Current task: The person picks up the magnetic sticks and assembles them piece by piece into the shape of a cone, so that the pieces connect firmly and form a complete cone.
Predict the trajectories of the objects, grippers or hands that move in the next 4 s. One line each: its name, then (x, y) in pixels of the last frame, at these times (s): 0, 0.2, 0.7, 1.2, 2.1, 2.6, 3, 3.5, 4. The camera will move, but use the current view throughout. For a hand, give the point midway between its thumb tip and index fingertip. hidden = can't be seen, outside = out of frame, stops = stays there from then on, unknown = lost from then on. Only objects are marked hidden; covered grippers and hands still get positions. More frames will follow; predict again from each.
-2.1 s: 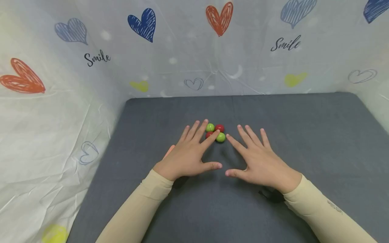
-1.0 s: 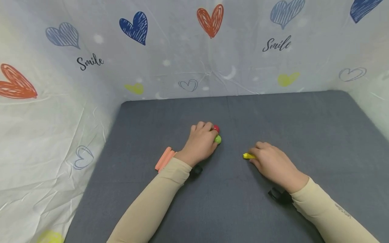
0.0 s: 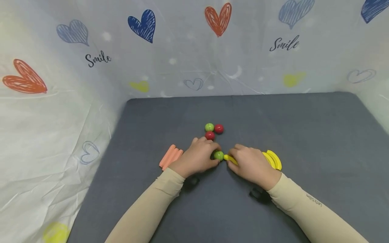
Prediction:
green magnetic ball: (219, 156) (219, 156) (218, 156) (217, 161) (224, 172) (225, 171) (225, 171) stops
yellow curved magnetic stick: (232, 159) (231, 159) (231, 159) (231, 158) (220, 153) hidden hidden hidden hidden
yellow curved magnetic stick: (270, 159) (270, 159) (270, 159) (270, 159) (265, 157) (263, 156) (260, 167) (245, 170) (240, 173)
left hand: (218, 157) (218, 158) (220, 158) (217, 163) (220, 178) (221, 177) (222, 177) (225, 179) (224, 180)
right hand: (229, 161) (229, 161) (227, 160) (226, 160) (254, 155) (261, 160) (255, 159) (246, 162) (242, 165)

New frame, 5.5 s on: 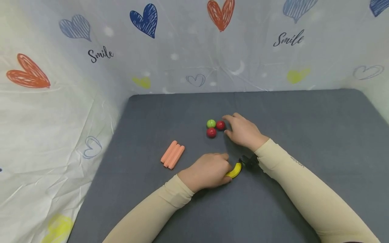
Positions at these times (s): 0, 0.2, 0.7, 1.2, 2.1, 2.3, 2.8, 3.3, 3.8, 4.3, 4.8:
red magnetic ball: (221, 126) (221, 125) (222, 130) (234, 145) (243, 162) (241, 165) (243, 170) (244, 173) (244, 172) (243, 173) (233, 176)
yellow curved magnetic stick: (235, 171) (236, 172) (235, 171) (236, 172) (235, 173) (236, 173) (238, 176) (237, 178) (237, 178) (236, 179) (219, 182)
yellow curved magnetic stick: (276, 151) (276, 151) (276, 151) (276, 151) (276, 151) (276, 151) (276, 154) (277, 156) (261, 158) (251, 161) (243, 160)
left hand: (226, 178) (227, 178) (227, 179) (227, 179) (225, 176) (225, 175) (230, 177) (228, 177) (228, 177) (227, 178) (203, 157)
right hand: (222, 125) (221, 125) (222, 131) (234, 148) (245, 167) (243, 169) (252, 160) (270, 152) (256, 152) (247, 155) (238, 156)

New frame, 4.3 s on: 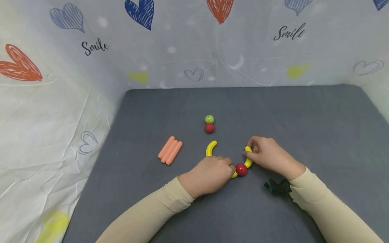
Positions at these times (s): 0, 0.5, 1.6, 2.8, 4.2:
red magnetic ball: (241, 169) (231, 172) stops
red magnetic ball: (209, 128) (209, 128) (209, 128) (215, 145) (216, 148)
yellow curved magnetic stick: (210, 148) (204, 152) (204, 153) stops
yellow curved magnetic stick: (234, 175) (216, 179) stops
yellow curved magnetic stick: (249, 157) (241, 157) (232, 158) stops
left hand: (225, 174) (201, 153) (205, 153) stops
right hand: (245, 152) (237, 153) (215, 136) (214, 149) (221, 153)

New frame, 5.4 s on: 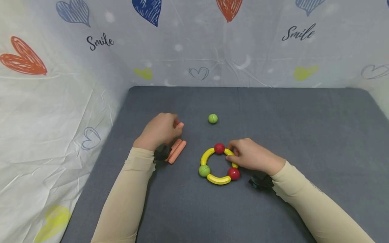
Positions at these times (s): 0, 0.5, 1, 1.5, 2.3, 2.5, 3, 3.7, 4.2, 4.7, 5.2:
green magnetic ball: (204, 171) (202, 171) (201, 170) (201, 169) (200, 156) (202, 154) (206, 148) (207, 149) (210, 147) (216, 146) (229, 151)
red magnetic ball: (234, 173) (232, 175) (230, 176) (229, 177) (219, 178) (219, 178) (213, 175) (211, 175) (208, 174) (202, 168) (205, 163)
red magnetic ball: (219, 148) (218, 149) (219, 151) (219, 151) (227, 153) (229, 154) (233, 156) (233, 158) (234, 161) (231, 169) (230, 181)
yellow curved magnetic stick: (206, 155) (205, 155) (204, 156) (205, 154) (213, 148) (216, 147) (221, 146) (222, 147) (224, 148) (227, 151) (237, 165)
yellow curved magnetic stick: (218, 180) (216, 180) (214, 182) (213, 181) (204, 173) (203, 171) (202, 163) (201, 163) (202, 160) (205, 151) (215, 150)
yellow curved magnetic stick: (233, 157) (232, 158) (231, 160) (231, 161) (230, 170) (231, 171) (228, 173) (226, 174) (224, 175) (217, 176) (212, 178)
peach straight magnetic stick: (179, 128) (213, 137) (219, 141) (220, 142) (228, 144) (231, 144) (235, 149) (235, 150) (235, 154) (233, 160) (232, 172)
peach straight magnetic stick: (174, 149) hidden hidden hidden hidden (176, 148) (189, 133) (207, 138) (210, 136) (217, 137) (231, 143)
left hand: (179, 131) (213, 138) (219, 142) (212, 140) (175, 145) (175, 145) (192, 130) (208, 138) (200, 160) (201, 154) (215, 153)
right hand: (227, 158) (224, 157) (223, 157) (218, 153) (224, 156) (227, 157) (229, 159) (229, 161) (229, 164) (236, 168) (230, 156)

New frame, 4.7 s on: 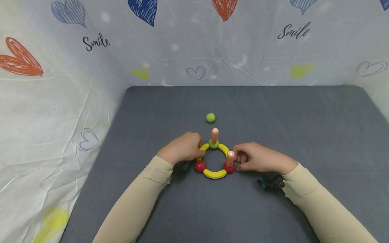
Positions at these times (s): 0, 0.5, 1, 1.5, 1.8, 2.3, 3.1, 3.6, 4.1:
green magnetic ball: (214, 144) (226, 150) (229, 152) (231, 152) (232, 154) (233, 156) (232, 159) stops
red magnetic ball: (200, 167) (203, 162) (204, 162) (204, 155) (206, 151) (207, 149) stops
red magnetic ball: (229, 167) (228, 179) (228, 181) (222, 179) (218, 178) (213, 176) (209, 176) stops
yellow curved magnetic stick: (224, 149) (235, 163) (236, 167) (234, 169) (232, 170) (228, 173) (225, 174) stops
yellow curved magnetic stick: (202, 150) (213, 149) (214, 150) (217, 147) (220, 146) stops
yellow curved magnetic stick: (215, 175) (210, 176) (211, 177) (207, 171) (204, 167) (203, 163) stops
peach straight magnetic stick: (230, 159) (230, 170) (230, 172) (224, 170) (219, 169) (215, 167) (210, 166) stops
peach straight magnetic stick: (215, 136) (229, 142) (231, 144) (234, 145) (235, 146) (235, 149) (233, 152) stops
peach straight magnetic stick: (175, 154) (175, 154) (175, 154) (193, 138) (201, 132) (209, 137) stops
left hand: (199, 153) (213, 152) (186, 142) (186, 144) (202, 135) (208, 138) (202, 154) stops
right hand: (234, 166) (228, 155) (228, 156) (230, 156) (231, 157) (232, 158) (229, 163) (228, 130) (207, 120)

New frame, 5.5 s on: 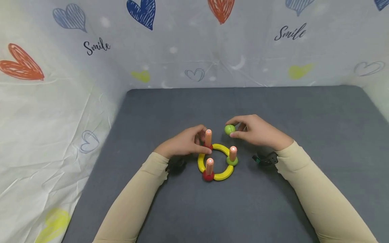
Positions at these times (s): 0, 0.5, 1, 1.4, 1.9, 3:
green magnetic ball: (230, 130) (234, 133) (233, 143) (226, 140) (221, 139) (218, 144)
left hand: (209, 146) (212, 139) (211, 137) (212, 140) (216, 145) (211, 164)
right hand: (227, 132) (230, 138) (229, 149) (223, 144) (218, 143) (217, 147)

